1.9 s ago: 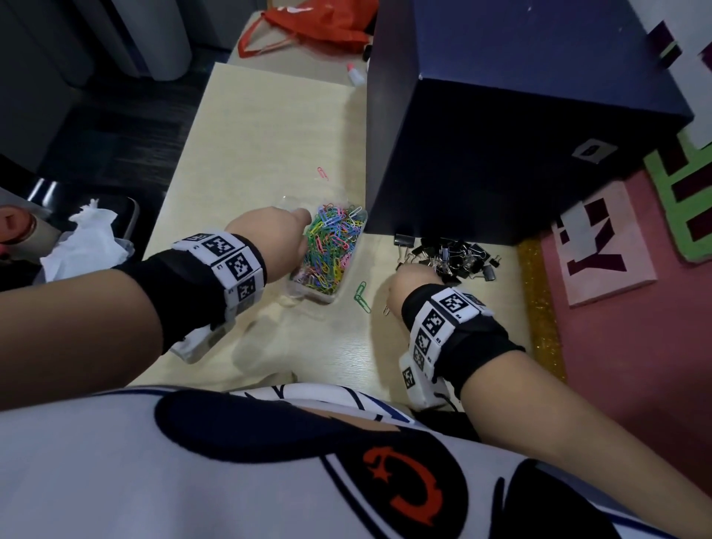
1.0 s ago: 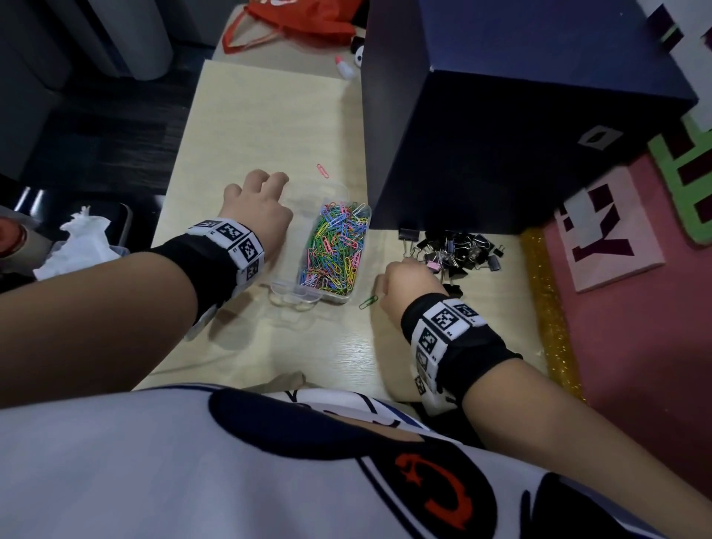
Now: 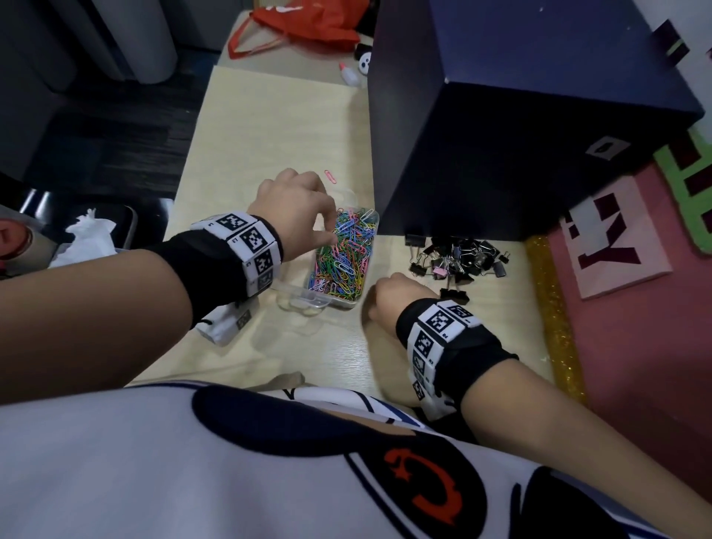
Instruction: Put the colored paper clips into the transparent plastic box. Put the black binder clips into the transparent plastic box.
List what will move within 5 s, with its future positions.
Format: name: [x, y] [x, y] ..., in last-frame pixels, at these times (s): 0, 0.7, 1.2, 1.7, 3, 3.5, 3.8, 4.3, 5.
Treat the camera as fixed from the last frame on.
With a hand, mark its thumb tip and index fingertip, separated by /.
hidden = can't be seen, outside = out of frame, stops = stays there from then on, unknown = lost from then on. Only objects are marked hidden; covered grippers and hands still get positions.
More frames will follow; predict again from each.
transparent plastic box: [332, 258] [332, 258] [332, 258] [332, 258] [299, 276] [297, 221] [301, 214] [301, 201] [301, 201]
bunch of black binder clips: [458, 260] [458, 260] [458, 260] [458, 260] [458, 260] [459, 256] [403, 258] [396, 274] [359, 272]
left hand: [338, 235]/[331, 224] [217, 221]/[222, 214] [182, 217]/[184, 212] [195, 222]/[194, 195] [241, 269]/[244, 246] [264, 252]/[248, 254] [289, 249]/[270, 244] [353, 296]/[377, 272] [324, 285]/[334, 280]
right hand: [379, 301]/[381, 292] [352, 205]/[343, 204] [337, 204]/[328, 193] [357, 251]/[353, 245] [330, 241]/[336, 220] [407, 274]/[430, 243] [374, 279]/[381, 251] [432, 252]/[463, 241] [386, 276]/[381, 265]

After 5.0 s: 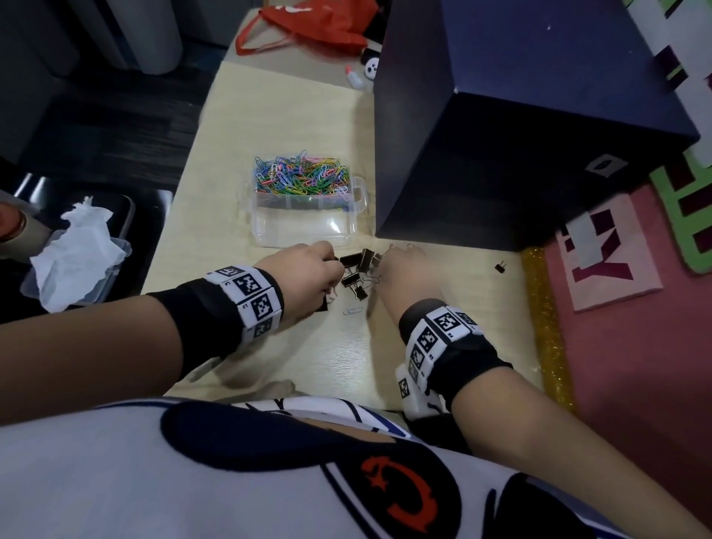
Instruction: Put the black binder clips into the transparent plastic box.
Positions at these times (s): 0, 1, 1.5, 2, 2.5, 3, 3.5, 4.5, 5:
bunch of black binder clips: [358, 273] [336, 277] [338, 273] [335, 277] [335, 277] [335, 280] [323, 273] stops
left hand: [322, 285]/[333, 280] [308, 303]/[321, 269] [294, 288]/[300, 276] [285, 283]/[293, 271] [286, 284]/[296, 268] [302, 292]/[316, 272] [297, 240]/[302, 226] [290, 249]/[299, 245] [285, 241]/[295, 230]
right hand: [384, 279]/[380, 268] [358, 277]/[383, 248] [372, 289]/[373, 277] [346, 236]/[355, 215] [388, 313]/[383, 288] [369, 282]/[392, 263] [349, 269]/[364, 229] [346, 243]/[348, 230] [323, 290]/[344, 242]

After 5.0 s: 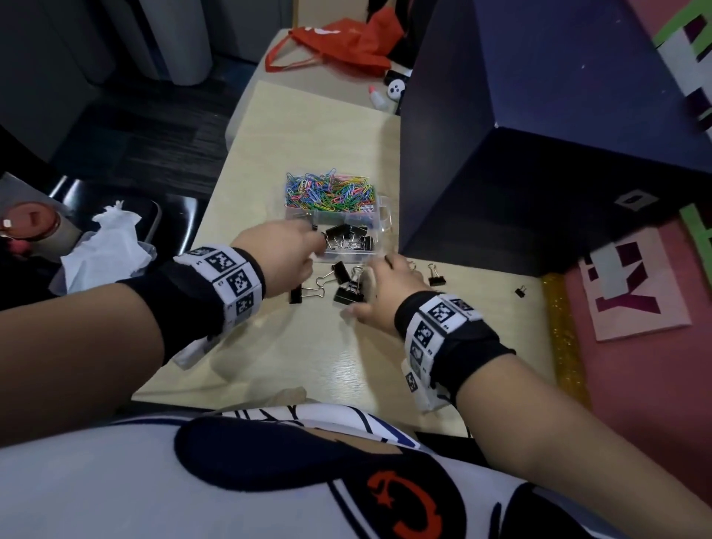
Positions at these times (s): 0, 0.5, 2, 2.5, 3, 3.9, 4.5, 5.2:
bunch of black binder clips: [348, 286] [354, 292] [337, 239] stops
left hand: [313, 256]/[323, 245] [308, 297]/[315, 280] [315, 245]/[328, 233] [346, 297]/[375, 273] [323, 308]/[336, 296] [353, 301]/[367, 291] [320, 301]/[322, 301] [324, 233]/[326, 207]
right hand: [347, 306]/[368, 259] [363, 306]/[364, 289] [361, 242]/[369, 213] [454, 296]/[491, 281] [459, 284]/[490, 286] [404, 301]/[398, 288] [384, 301]/[390, 292] [363, 331]/[372, 315]

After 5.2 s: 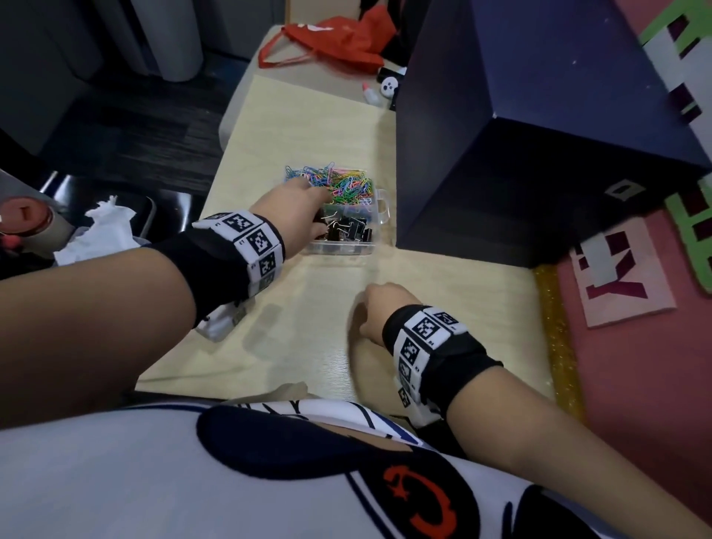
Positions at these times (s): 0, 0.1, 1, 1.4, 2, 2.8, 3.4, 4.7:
transparent plastic box: [335, 210] [335, 210] [349, 270] [383, 294] [396, 298] [391, 295] stops
left hand: [324, 225]/[326, 199] [311, 228]/[321, 213] [296, 254]/[290, 241] [337, 293]/[323, 290] [350, 324]/[354, 307] [352, 303]/[365, 276] [359, 311]/[373, 272] [364, 314]/[356, 259]
right hand: [363, 320]/[372, 305] [366, 319]/[371, 307] [377, 304]/[379, 291] [391, 340]/[388, 325] [415, 324]/[404, 305] [387, 314]/[394, 307] [413, 281]/[414, 266] [432, 292]/[437, 299]

